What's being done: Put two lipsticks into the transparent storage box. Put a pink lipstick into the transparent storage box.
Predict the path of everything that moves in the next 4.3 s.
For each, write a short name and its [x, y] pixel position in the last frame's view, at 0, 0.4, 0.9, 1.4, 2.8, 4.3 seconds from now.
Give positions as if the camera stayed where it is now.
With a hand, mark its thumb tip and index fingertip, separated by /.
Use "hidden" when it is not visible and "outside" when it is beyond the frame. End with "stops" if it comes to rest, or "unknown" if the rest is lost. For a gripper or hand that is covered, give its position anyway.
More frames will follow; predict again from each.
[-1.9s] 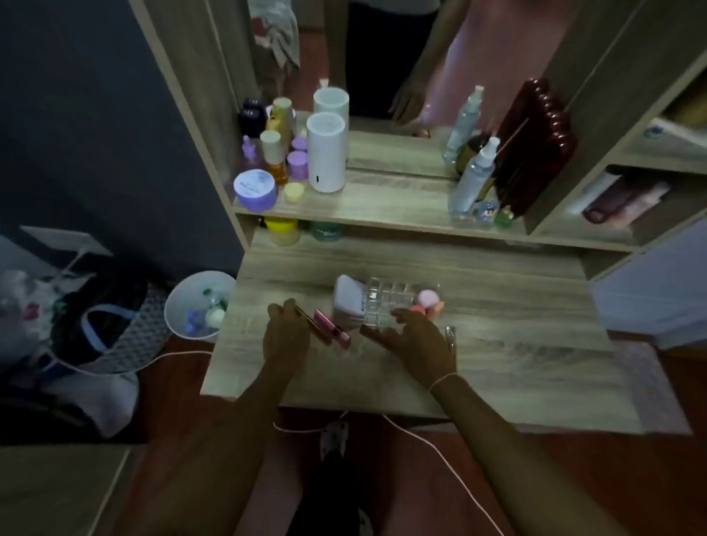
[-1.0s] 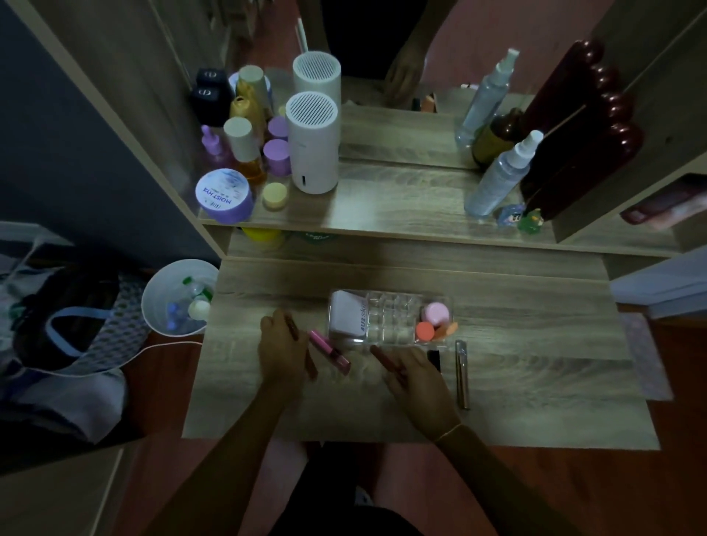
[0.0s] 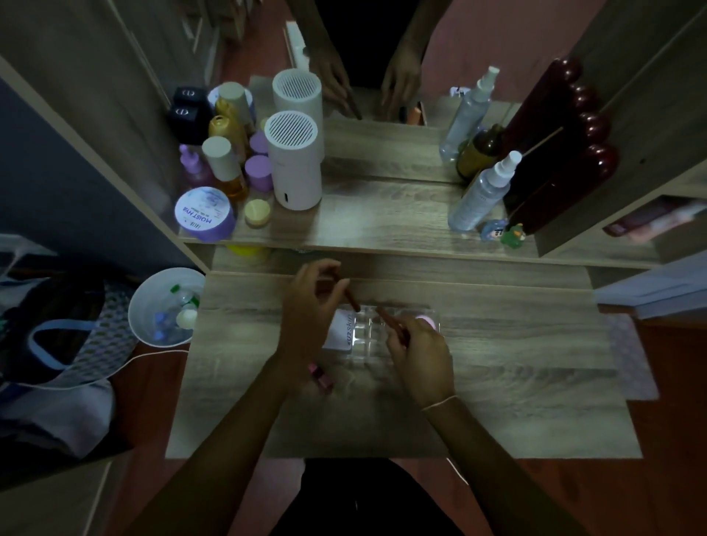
slim brown lipstick: [347, 292] [362, 302] [359, 307] stops
slim brown lipstick: [392, 323] [394, 317] [386, 311] [386, 309] [381, 314] [381, 314]
pink lipstick: [319, 376] [319, 376] [319, 376] [319, 376] [319, 376] [363, 328]
gold lipstick tube: [449, 388] [449, 388] [449, 388] [449, 388] [449, 388] [471, 326]
left hand: [342, 283]/[337, 266] [368, 305]/[370, 292] [362, 314]/[366, 299] [362, 315]/[362, 296] [410, 377]/[412, 374] [367, 335]/[369, 327]
right hand: [392, 329]/[392, 323] [386, 319]/[387, 312] [376, 315]/[380, 307] [376, 315]/[381, 303] [470, 387]/[470, 373] [463, 325]/[468, 319]

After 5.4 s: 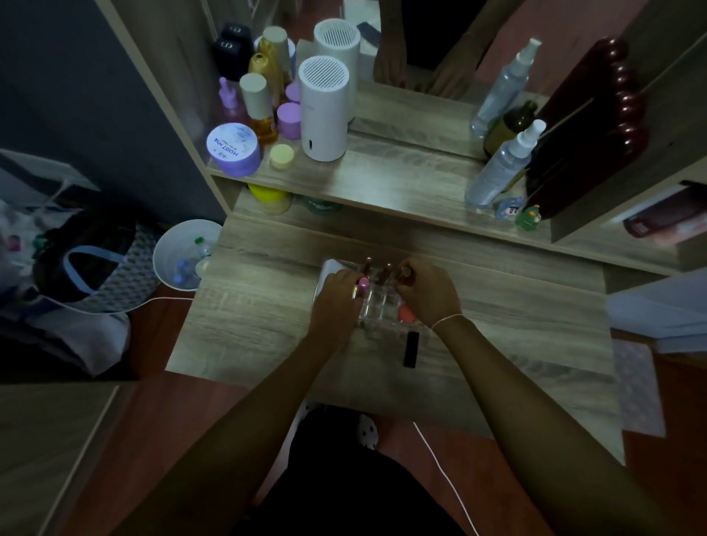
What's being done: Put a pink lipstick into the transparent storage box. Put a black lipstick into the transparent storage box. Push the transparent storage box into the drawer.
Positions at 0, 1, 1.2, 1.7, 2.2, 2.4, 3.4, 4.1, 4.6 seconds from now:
black lipstick: [411, 349] [411, 349] [413, 343] [401, 342] [395, 294] [396, 295] [389, 290] [453, 295] [453, 295]
left hand: [363, 284]/[362, 288] [369, 356]/[375, 322] [366, 355]/[364, 325] [363, 359]/[359, 318] [357, 357]/[355, 316] [359, 356]/[359, 315] [360, 358]/[358, 313] [329, 348]/[310, 309] [326, 345]/[315, 307]
right hand: [400, 285]/[399, 275] [411, 342]/[424, 350] [402, 346]/[420, 343] [394, 350]/[403, 346] [381, 300]/[383, 289] [387, 303]/[385, 291] [383, 300]/[386, 286] [395, 358]/[427, 326] [395, 355]/[425, 330]

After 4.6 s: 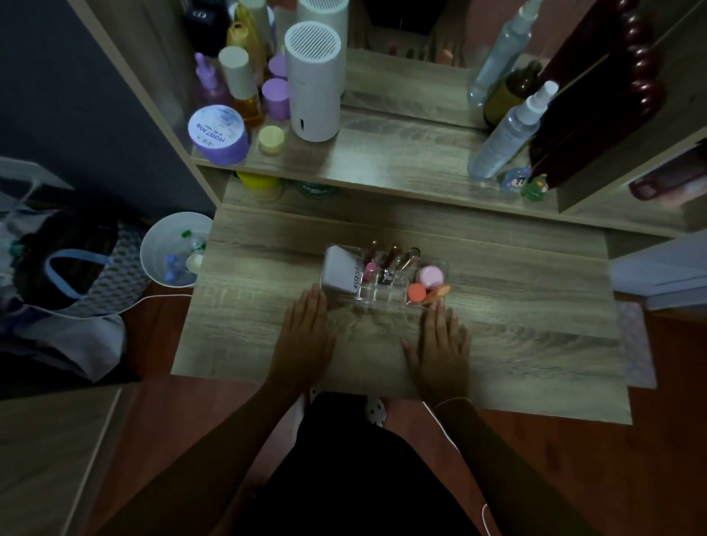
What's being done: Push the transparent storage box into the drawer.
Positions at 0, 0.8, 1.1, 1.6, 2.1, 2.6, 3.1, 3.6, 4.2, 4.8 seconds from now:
transparent storage box: [384, 279] [436, 273] [464, 272] [503, 274] [524, 270] [523, 268] [522, 269] [522, 268] [514, 264] [514, 264]
left hand: [334, 334]/[319, 296] [380, 320]/[374, 287] [419, 319]/[407, 283] [458, 323]/[454, 284] [486, 319]/[481, 281] [486, 315]/[478, 280] [484, 314]/[480, 280] [487, 314]/[481, 279] [499, 349]/[500, 313] [589, 326]/[622, 284]
right hand: [405, 338]/[433, 311] [456, 325]/[487, 305] [486, 323]/[516, 304] [533, 321]/[560, 301] [555, 315]/[582, 295] [554, 314]/[581, 293] [554, 315]/[581, 294] [554, 313]/[583, 292] [556, 331]/[586, 314] [619, 354]/[662, 354]

